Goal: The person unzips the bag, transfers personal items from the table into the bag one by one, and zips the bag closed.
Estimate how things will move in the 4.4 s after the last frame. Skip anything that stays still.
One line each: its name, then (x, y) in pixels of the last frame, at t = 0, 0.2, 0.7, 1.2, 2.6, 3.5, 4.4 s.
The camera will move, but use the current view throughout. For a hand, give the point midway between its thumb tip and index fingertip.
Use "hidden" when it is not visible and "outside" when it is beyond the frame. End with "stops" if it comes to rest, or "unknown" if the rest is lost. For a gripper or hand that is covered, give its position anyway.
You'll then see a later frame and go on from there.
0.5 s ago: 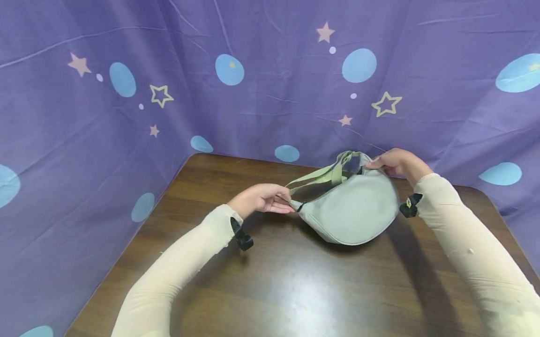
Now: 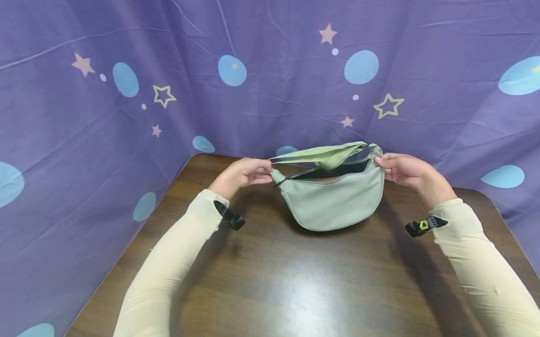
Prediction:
left hand: (265, 169) (262, 160) (271, 162) (268, 162) (272, 163) stops
right hand: (370, 161) (371, 163) (363, 161) (370, 158) (381, 164) stops

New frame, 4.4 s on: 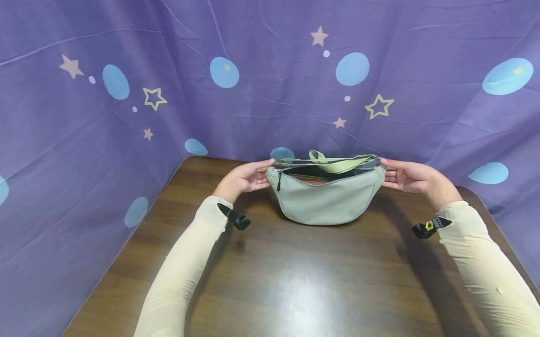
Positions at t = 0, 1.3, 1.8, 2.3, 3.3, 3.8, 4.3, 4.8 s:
light green crossbody bag: (325, 195) (319, 187) (320, 186) (323, 184) (325, 187) stops
left hand: (267, 164) (264, 167) (266, 162) (266, 152) (270, 161) stops
right hand: (374, 163) (353, 158) (343, 151) (365, 159) (373, 167) (382, 147) (303, 154) (280, 168)

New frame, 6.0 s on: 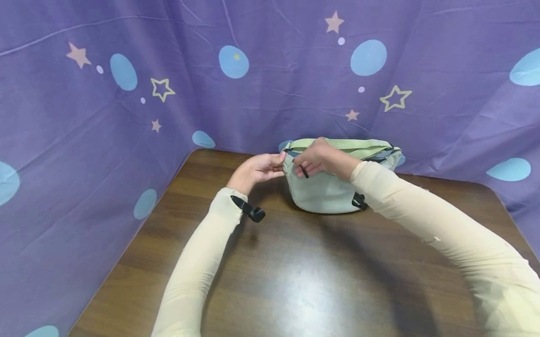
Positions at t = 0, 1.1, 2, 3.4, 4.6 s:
right hand: (290, 167) (303, 167) (313, 169) (338, 168) (336, 166)

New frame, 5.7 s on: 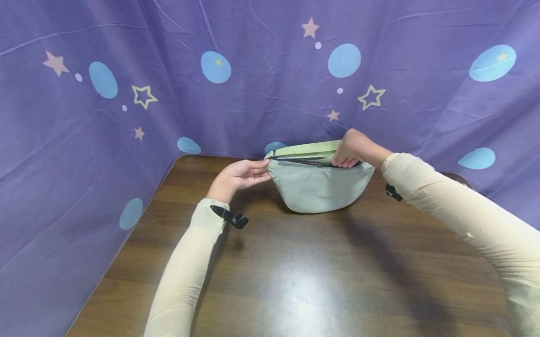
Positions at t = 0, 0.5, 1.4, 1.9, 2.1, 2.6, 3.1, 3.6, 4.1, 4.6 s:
right hand: (328, 164) (335, 164) (340, 163) (362, 158) (364, 160) (366, 158) (373, 152) (382, 150) (378, 152) (377, 155)

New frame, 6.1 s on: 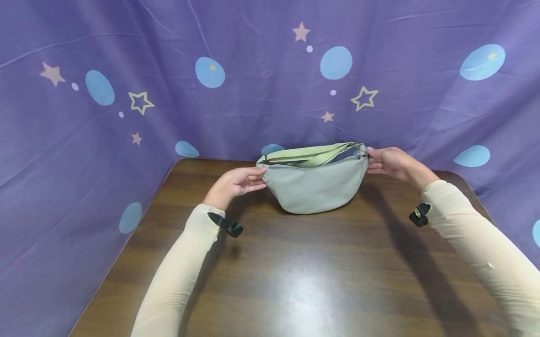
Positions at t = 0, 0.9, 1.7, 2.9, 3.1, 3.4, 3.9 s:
light green crossbody bag: (316, 183) (314, 184) (315, 183) (310, 170) (310, 172) stops
left hand: (259, 170) (256, 165) (257, 157) (253, 146) (252, 147) (251, 150) (253, 154)

